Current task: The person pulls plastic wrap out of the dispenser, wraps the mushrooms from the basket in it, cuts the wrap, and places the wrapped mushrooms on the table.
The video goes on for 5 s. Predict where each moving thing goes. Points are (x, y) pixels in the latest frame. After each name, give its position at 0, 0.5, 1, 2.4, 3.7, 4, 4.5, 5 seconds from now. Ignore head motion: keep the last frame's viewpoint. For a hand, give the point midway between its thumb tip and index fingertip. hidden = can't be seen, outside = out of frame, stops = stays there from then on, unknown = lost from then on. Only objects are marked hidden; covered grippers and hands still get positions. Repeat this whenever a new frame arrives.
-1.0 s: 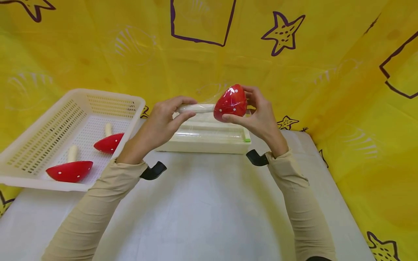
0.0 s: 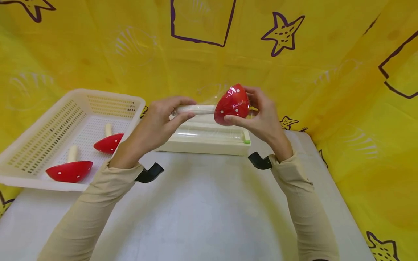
red toy mushroom with white stem: (225, 107) (221, 134) (215, 161) (205, 173) stops
clear plastic wrap sheet: (206, 120) (205, 133) (201, 158) (203, 166) (209, 162) stops
left hand: (192, 111) (190, 135) (186, 165) (182, 178) (220, 145) (228, 140) (236, 138) (246, 143)
right hand: (231, 101) (227, 130) (216, 157) (215, 175) (241, 142) stops

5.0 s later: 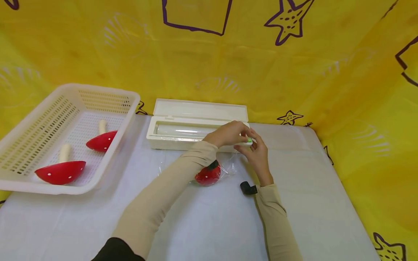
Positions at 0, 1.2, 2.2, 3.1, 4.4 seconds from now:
left hand: (247, 140) (233, 139) (205, 139) (171, 138) (149, 135)

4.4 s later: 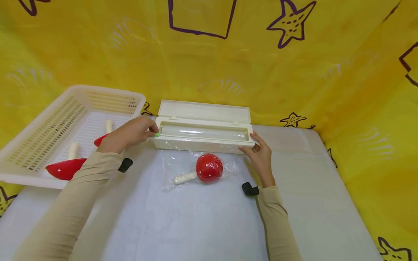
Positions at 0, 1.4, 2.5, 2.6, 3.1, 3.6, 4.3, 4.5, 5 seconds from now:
red toy mushroom with white stem: (205, 169) (205, 169) (208, 169) (208, 169) (208, 170) (209, 173) (212, 176) (214, 176) (216, 174)
clear plastic wrap sheet: (197, 167) (199, 166) (204, 170) (204, 170) (203, 171) (206, 174) (209, 177) (210, 177) (213, 176)
left hand: (154, 135) (171, 143) (188, 181) (187, 186) (187, 174) (187, 180) (191, 180) (196, 179) (198, 176)
right hand: (244, 141) (237, 153) (221, 172) (221, 173) (226, 170) (226, 170) (219, 170) (223, 169) (223, 168)

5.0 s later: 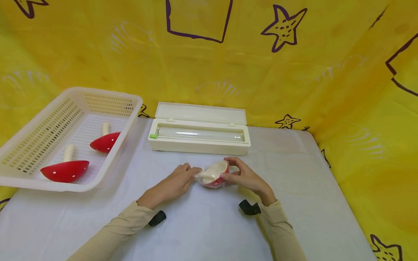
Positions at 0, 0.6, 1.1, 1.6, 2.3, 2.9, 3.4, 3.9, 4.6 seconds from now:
red toy mushroom with white stem: (213, 175) (219, 172) (245, 167) (266, 164) (287, 151) (283, 151) (292, 152) stops
clear plastic wrap sheet: (210, 175) (215, 173) (241, 169) (262, 166) (282, 152) (278, 151) (289, 152) stops
left hand: (195, 177) (198, 178) (180, 150) (167, 137) (165, 137) (167, 135) (165, 134) (165, 134) (165, 130)
right hand: (220, 169) (223, 170) (251, 164) (273, 160) (297, 145) (287, 136) (234, 140) (230, 143) (234, 135)

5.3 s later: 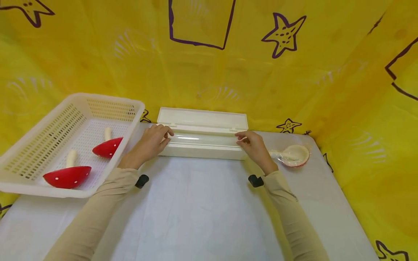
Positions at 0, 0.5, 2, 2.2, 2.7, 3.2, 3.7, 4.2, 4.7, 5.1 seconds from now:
clear plastic wrap sheet: (204, 138) (203, 137) (206, 130) (205, 130) (206, 128) (208, 126) (209, 127) (209, 126) (210, 124) (210, 121)
left hand: (167, 137) (165, 137) (162, 123) (162, 122) (160, 118) (160, 114) (161, 113) (161, 110) (161, 106) (160, 101)
right hand: (234, 139) (235, 141) (245, 128) (247, 127) (250, 123) (255, 118) (257, 117) (258, 112) (259, 108) (261, 104)

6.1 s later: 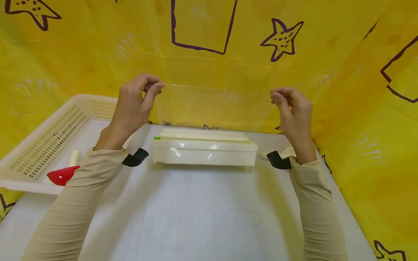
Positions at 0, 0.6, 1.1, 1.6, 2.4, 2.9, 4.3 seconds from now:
white plastic wrap dispenser: (204, 148) (203, 149) (203, 151) (204, 153) (203, 157) stops
clear plastic wrap sheet: (213, 112) (214, 117) (214, 126) (214, 127) (213, 144) (212, 173) (202, 215)
left hand: (158, 85) (155, 90) (152, 102) (149, 104) (146, 127) (141, 180) outside
right hand: (272, 91) (276, 97) (283, 112) (284, 109) (288, 136) (288, 180) (251, 251)

